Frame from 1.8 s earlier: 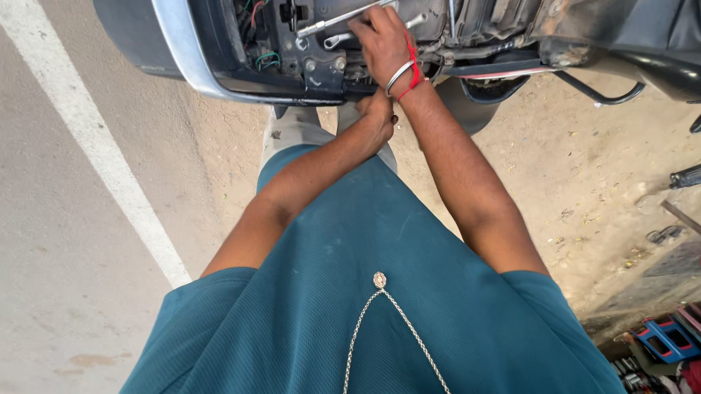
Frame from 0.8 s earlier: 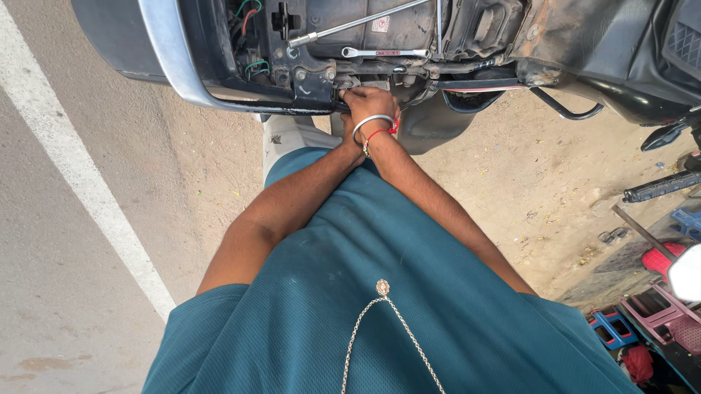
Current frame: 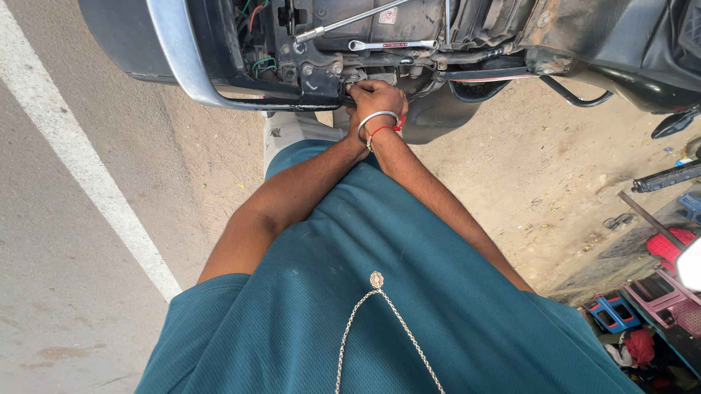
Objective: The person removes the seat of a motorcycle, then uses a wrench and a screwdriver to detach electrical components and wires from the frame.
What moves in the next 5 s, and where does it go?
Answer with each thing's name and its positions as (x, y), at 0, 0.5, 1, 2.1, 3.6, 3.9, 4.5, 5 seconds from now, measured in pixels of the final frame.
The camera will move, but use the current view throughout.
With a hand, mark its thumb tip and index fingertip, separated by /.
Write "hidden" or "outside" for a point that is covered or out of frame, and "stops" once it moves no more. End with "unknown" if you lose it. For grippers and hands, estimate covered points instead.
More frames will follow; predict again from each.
silver ring spanner with red label: (392, 45) (392, 45) (392, 45) (430, 82) (430, 117) (429, 112) (355, 91) (454, 91)
left hand: (371, 105)/(380, 107) (372, 106)/(378, 108) (379, 107)/(366, 110) (419, 99)/(394, 107) (412, 102)/(407, 104) (401, 105)/(393, 107) (403, 110)/(407, 108) (425, 95)/(417, 98)
right hand: (349, 87)/(356, 87) (348, 88)/(356, 89) (371, 94)/(375, 88) (427, 84)/(432, 75) (425, 119)/(419, 109) (418, 119)/(418, 107) (360, 96)/(357, 86) (449, 86)/(438, 80)

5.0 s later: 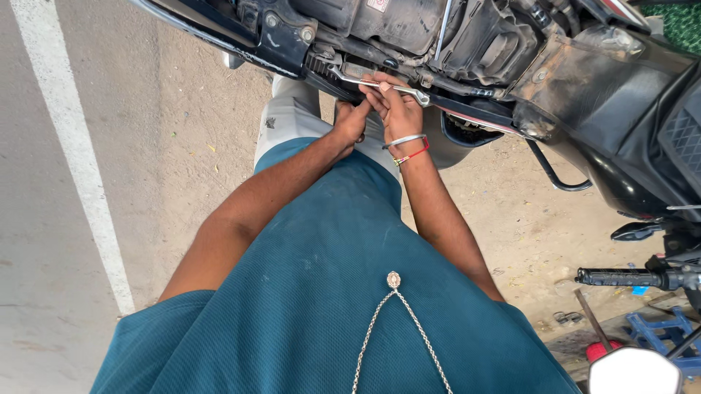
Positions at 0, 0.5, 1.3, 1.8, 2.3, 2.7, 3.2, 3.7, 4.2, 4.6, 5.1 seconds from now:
silver ring spanner with red label: (380, 86) (359, 100) (352, 88) (317, 70) (363, 74) (360, 70) (351, 70) (334, 87) (345, 72) (345, 71) (364, 6)
left hand: (371, 94)/(368, 99) (353, 108)/(356, 111) (360, 104)/(353, 88) (364, 98)/(362, 101) (361, 98)/(364, 111) (361, 95)/(351, 105) (363, 87)/(354, 98) (362, 90)/(359, 104) (358, 104)/(359, 115) (348, 137)/(343, 135) (298, 14)/(305, 17)
right hand: (384, 85)/(375, 77) (371, 95)/(359, 93) (361, 81)/(355, 87) (315, 69)/(320, 62) (373, 78)/(370, 76) (375, 66)/(360, 72) (369, 56)/(361, 64) (344, 62)/(338, 60) (315, 54)/(327, 55) (315, 56)/(325, 59) (349, 22)/(349, 3)

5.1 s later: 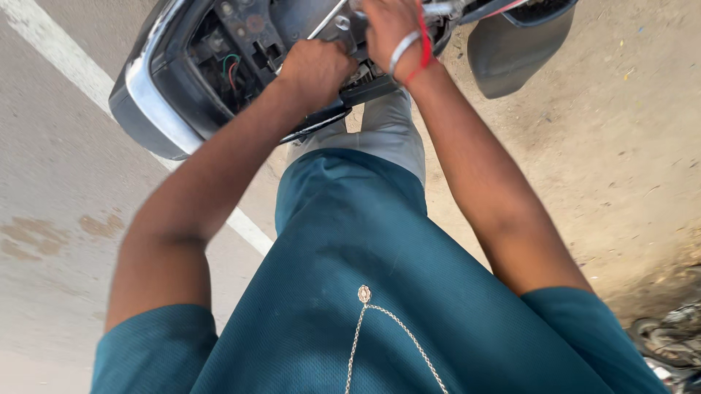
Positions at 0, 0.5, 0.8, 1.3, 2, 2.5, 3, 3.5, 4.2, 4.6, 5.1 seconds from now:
silver ring spanner with red label: (389, 15) outside outside stops
left hand: (333, 74)/(339, 70) (341, 67)/(348, 71) (335, 70)/(340, 64) (335, 69)/(341, 63) (348, 71)/(351, 58) (346, 67)/(350, 56) (335, 68)/(347, 63) (344, 68)/(354, 58) (335, 70)/(348, 62) (338, 77)/(352, 68) (352, 74)/(357, 63)

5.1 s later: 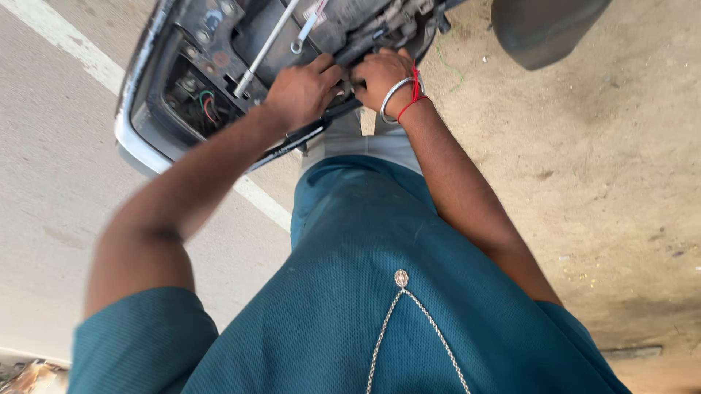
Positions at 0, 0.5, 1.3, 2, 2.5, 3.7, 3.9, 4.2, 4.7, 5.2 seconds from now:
finned metal regulator rectifier: (345, 88) (346, 89) (347, 84) (355, 78) (357, 75) (353, 82) (350, 84) (352, 89) (359, 91) (365, 74)
left hand: (335, 93)/(339, 80) (356, 134)/(333, 105) (351, 136)/(338, 101) (349, 135)/(337, 99) (353, 141)/(339, 101) (354, 128)/(335, 105) (363, 108)/(339, 112) (362, 86)/(354, 95) (368, 90)/(348, 102) (377, 87)/(357, 106)
right hand: (357, 87)/(357, 78) (363, 97)/(352, 78) (359, 85)/(357, 69) (365, 77)/(360, 60) (373, 72)/(359, 60) (368, 76)/(358, 65) (369, 85)/(358, 74) (371, 87)/(360, 76) (374, 87)/(357, 76) (381, 76)/(366, 66)

